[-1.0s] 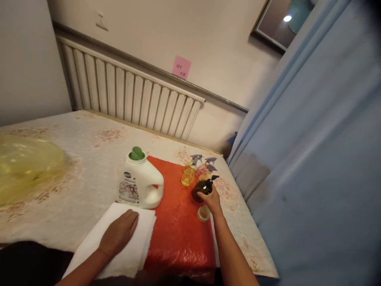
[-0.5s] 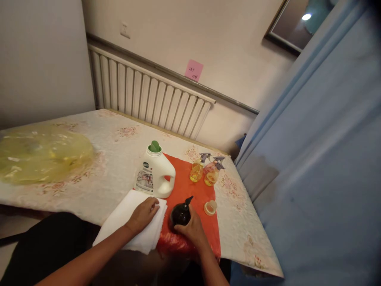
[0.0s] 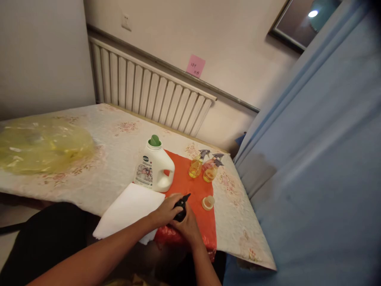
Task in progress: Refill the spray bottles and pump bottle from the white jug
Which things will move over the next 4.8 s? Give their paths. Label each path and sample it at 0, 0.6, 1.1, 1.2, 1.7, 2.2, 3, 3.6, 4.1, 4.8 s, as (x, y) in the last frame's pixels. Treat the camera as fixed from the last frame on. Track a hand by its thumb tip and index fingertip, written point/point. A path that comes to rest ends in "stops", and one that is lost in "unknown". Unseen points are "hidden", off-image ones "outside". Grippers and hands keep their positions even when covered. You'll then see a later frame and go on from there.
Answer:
dark green round bottle: (179, 214) (179, 214) (180, 216) (179, 215) (177, 212) (178, 214) (176, 215) (182, 213) (187, 169) (171, 140)
black pump head with white tube: (183, 201) (182, 199) (186, 198) (187, 193) (183, 188) (182, 194) (151, 189) (150, 191) stops
left hand: (181, 209)/(186, 202) (182, 206)/(181, 203) (185, 203)/(188, 201) (186, 200)/(189, 197) (183, 198)/(185, 194) (182, 202)/(182, 198) (152, 190)/(153, 186) (150, 194)/(153, 189) (150, 196)/(155, 191) (151, 195)/(156, 191)
right hand: (170, 220)/(178, 200) (170, 221)/(179, 198) (170, 221)/(178, 201) (170, 221)/(179, 200) (171, 222)/(180, 199) (171, 222)/(180, 199) (173, 224)/(186, 207) (177, 218)/(190, 208) (183, 176)/(192, 158) (174, 148)/(171, 129)

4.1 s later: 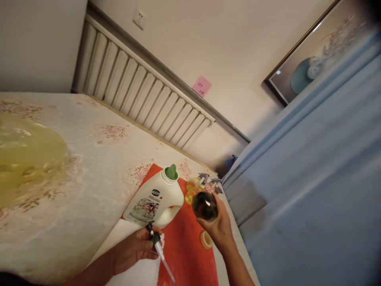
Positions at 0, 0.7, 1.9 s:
dark green round bottle: (204, 207) (193, 172) (192, 168)
right hand: (200, 216)/(211, 193) (195, 181)/(195, 159) (197, 175)/(190, 156)

